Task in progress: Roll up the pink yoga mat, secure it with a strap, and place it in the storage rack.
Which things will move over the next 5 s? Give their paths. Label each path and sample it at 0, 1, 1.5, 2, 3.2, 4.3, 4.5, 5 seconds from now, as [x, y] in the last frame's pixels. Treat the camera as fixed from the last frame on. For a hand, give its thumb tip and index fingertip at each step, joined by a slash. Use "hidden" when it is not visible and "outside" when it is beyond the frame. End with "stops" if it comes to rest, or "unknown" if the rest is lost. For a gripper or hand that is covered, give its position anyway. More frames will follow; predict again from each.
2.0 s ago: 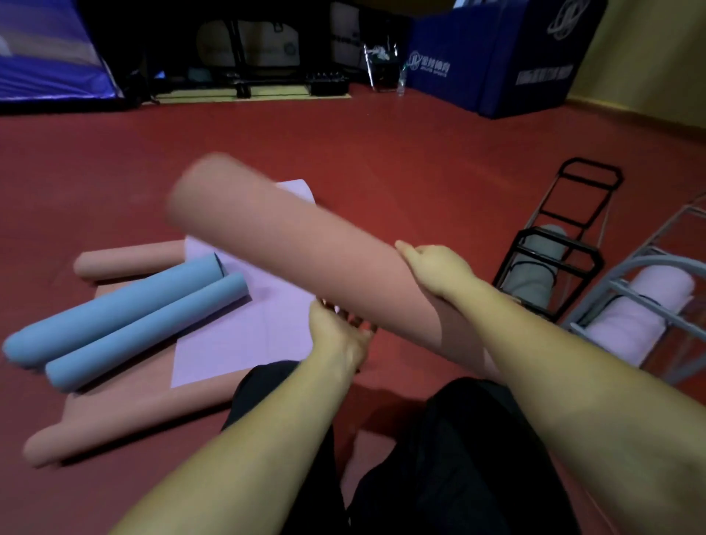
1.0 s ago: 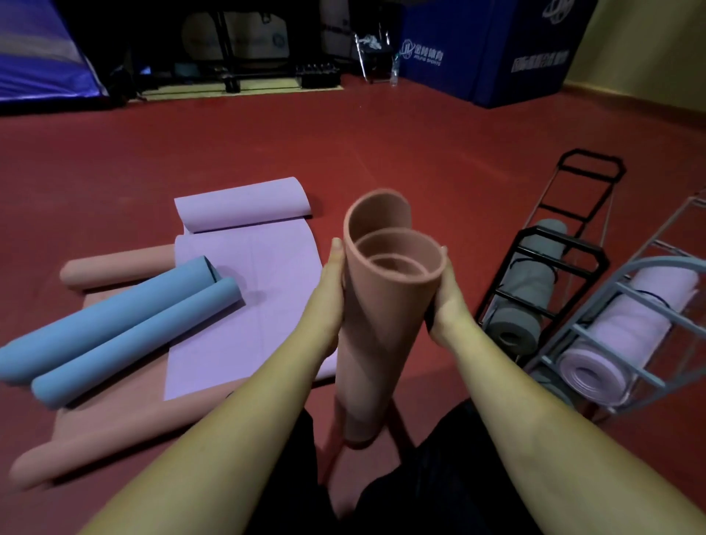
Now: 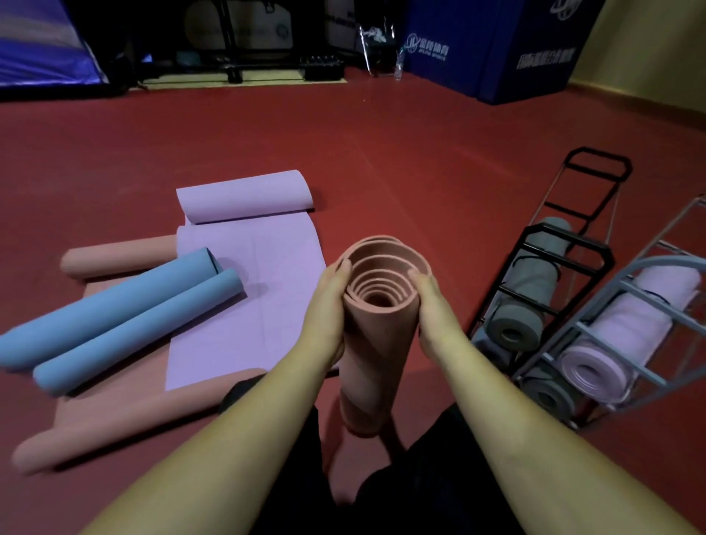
rolled pink yoga mat: [377, 342] [377, 351] [378, 361] [379, 363] [363, 359] [433, 364] [444, 374] [449, 397]
left hand: [354, 262]/[364, 253] [345, 259]/[357, 263] [352, 277]/[359, 277] [392, 299]/[375, 283] [344, 295]/[346, 271] [464, 352]/[465, 313] [485, 365]/[484, 333] [485, 388]/[476, 371]
right hand: [406, 266]/[400, 262] [409, 274]/[398, 270] [406, 282]/[393, 278] [413, 288]/[401, 285] [392, 281]/[372, 300] [479, 337]/[471, 334] [490, 349]/[483, 341] [519, 382]/[492, 362]

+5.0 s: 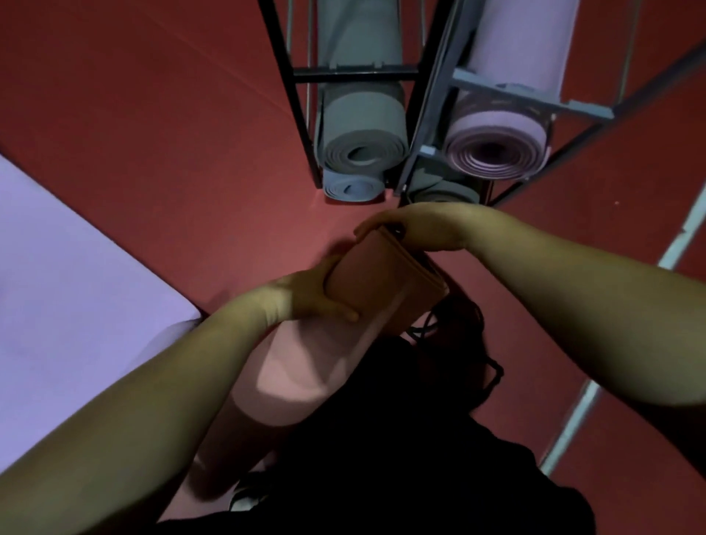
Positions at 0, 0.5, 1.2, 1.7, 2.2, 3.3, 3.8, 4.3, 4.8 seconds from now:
rolled pink yoga mat: [320, 347] [314, 334] [290, 341] [278, 347] [266, 354] outside outside outside outside
left hand: [358, 319]/[345, 255] [367, 289]/[329, 239] [333, 295]/[299, 243] unknown
right hand: [408, 242]/[357, 236] [450, 296]/[452, 301] [424, 319]/[427, 319] unknown

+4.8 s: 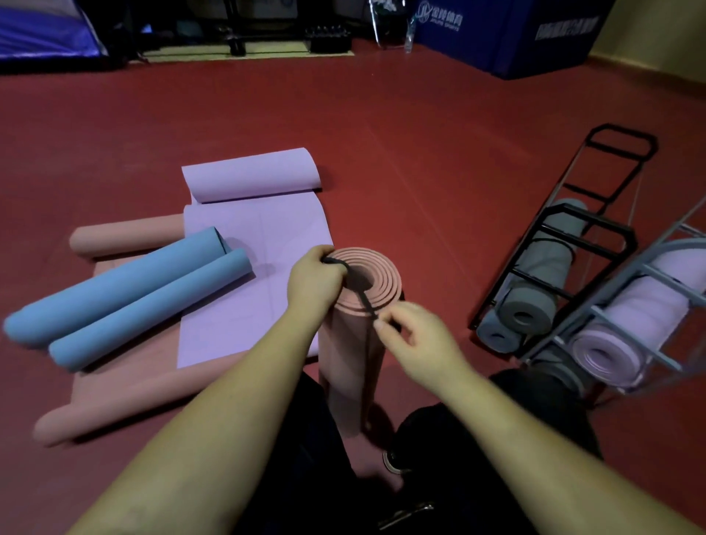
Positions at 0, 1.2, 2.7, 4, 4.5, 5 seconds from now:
rolled pink yoga mat: [353, 342] [361, 336] [359, 323] [351, 318] [354, 314] [353, 297]
black elastic strap: [359, 289] [358, 289] [360, 309] [351, 338] [353, 328] [352, 310]
left hand: [340, 273]/[342, 251] [307, 275]/[333, 264] [317, 257]/[338, 265] [326, 294]/[336, 301] [329, 276]/[341, 291] [320, 282]/[344, 290]
right hand: [378, 318]/[382, 330] [415, 276]/[411, 278] [404, 258]/[387, 264] [378, 296]/[372, 306] [385, 283]/[382, 295] [390, 290]/[366, 298]

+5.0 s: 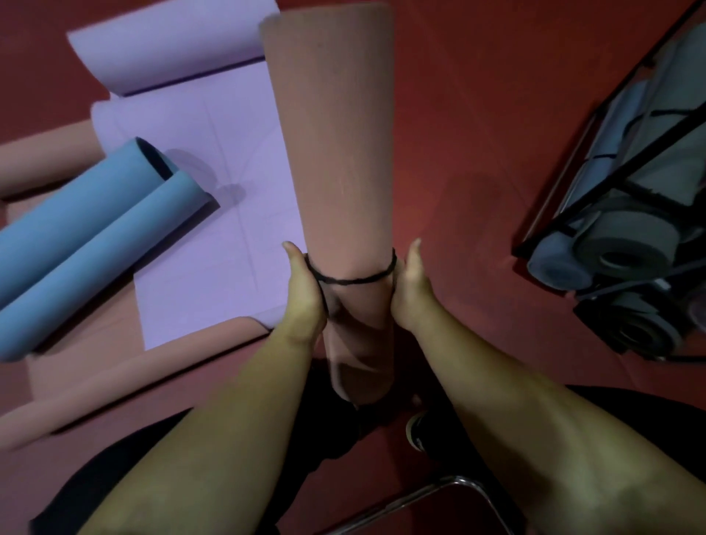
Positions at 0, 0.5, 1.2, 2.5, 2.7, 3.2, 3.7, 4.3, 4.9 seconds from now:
rolled pink yoga mat: [351, 259] [424, 271] [566, 384] [703, 259] outside outside outside outside outside
black elastic strap: [351, 281] [429, 222] [609, 338] outside outside outside outside outside outside
left hand: [292, 245]/[336, 250] [380, 234]/[418, 257] [592, 391]/[505, 345] outside/[628, 247] outside/[624, 232] outside/[668, 193] outside/[676, 243] outside/[670, 162] outside/[691, 165]
right hand: [410, 242]/[373, 253] [469, 266]/[443, 264] [611, 397]/[538, 380] outside/[688, 280] outside outside/[697, 257] outside outside outside

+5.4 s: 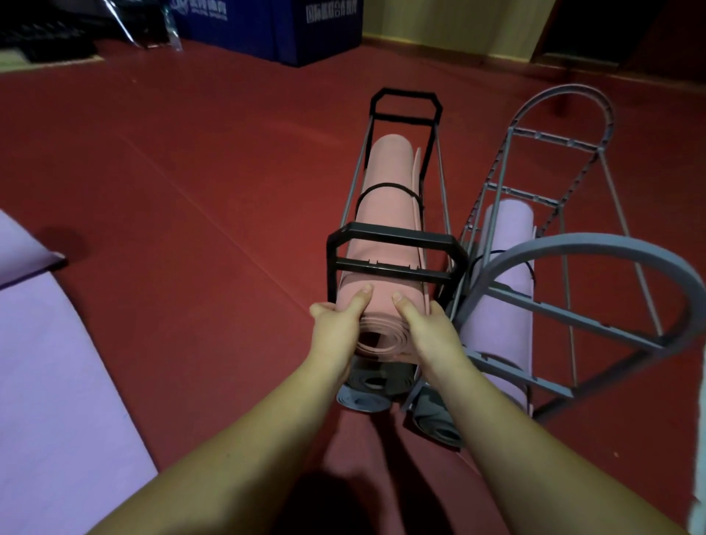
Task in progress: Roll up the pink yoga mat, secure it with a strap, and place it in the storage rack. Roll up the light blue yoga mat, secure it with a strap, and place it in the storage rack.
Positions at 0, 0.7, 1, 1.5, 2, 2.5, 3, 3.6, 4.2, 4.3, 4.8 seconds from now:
black elastic strap: [390, 185] [392, 174] [383, 181] [372, 185] hidden hidden hidden hidden hidden hidden hidden
left hand: [373, 284]/[343, 303] [371, 283]/[340, 306] [366, 283]/[330, 307] [275, 334]/[277, 356] unknown
right hand: [393, 294]/[404, 296] [387, 290]/[405, 295] [383, 287]/[406, 300] [413, 345]/[419, 352] outside outside outside outside outside outside unknown

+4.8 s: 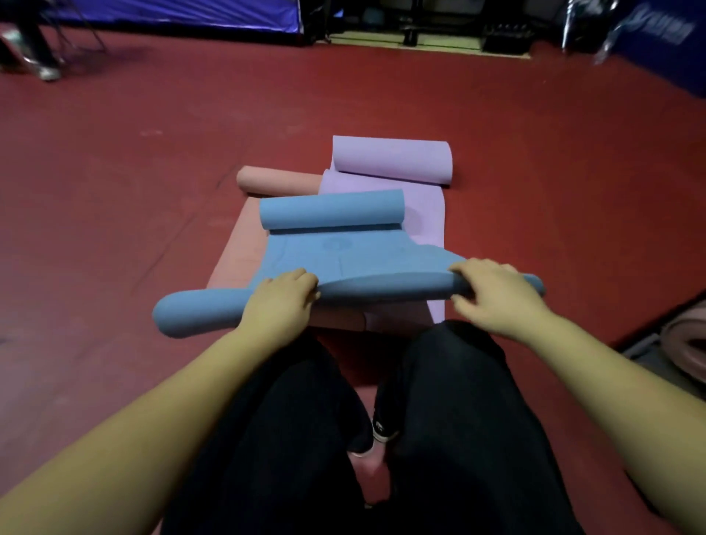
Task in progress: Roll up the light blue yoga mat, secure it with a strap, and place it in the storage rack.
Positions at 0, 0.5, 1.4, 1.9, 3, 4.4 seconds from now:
light blue yoga mat: [342, 259] [335, 286] [333, 304] [334, 306] [337, 306] [329, 290]
left hand: [313, 284]/[306, 288] [322, 295]/[307, 315] [319, 325]/[297, 349] [295, 333]/[275, 353] [286, 314]/[280, 329] [291, 294]/[285, 314]
right hand: [456, 292]/[456, 273] [424, 298]/[444, 315] [418, 331]/[450, 342] [416, 312]/[446, 328] [413, 308]/[445, 320] [420, 291]/[440, 309]

